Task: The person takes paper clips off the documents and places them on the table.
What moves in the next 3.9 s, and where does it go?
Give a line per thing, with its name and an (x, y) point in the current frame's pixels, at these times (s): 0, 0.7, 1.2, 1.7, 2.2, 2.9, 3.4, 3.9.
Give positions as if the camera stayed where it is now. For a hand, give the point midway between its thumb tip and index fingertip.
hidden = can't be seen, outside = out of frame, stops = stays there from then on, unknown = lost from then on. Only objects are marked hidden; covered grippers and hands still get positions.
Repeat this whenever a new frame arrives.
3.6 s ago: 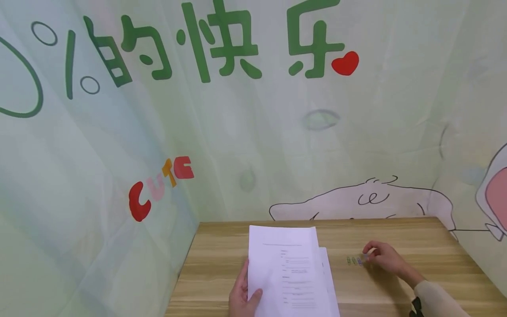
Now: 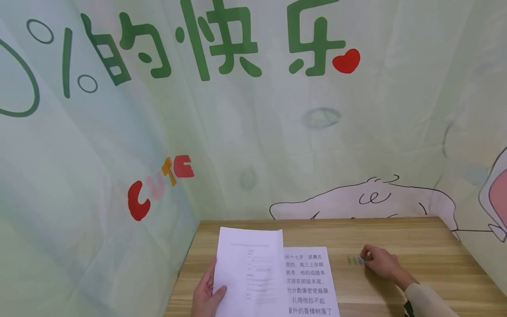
white document with small print: (250, 275) (236, 276) (231, 276) (226, 279) stops
left hand: (213, 272) (201, 274) (194, 274) (191, 275) stops

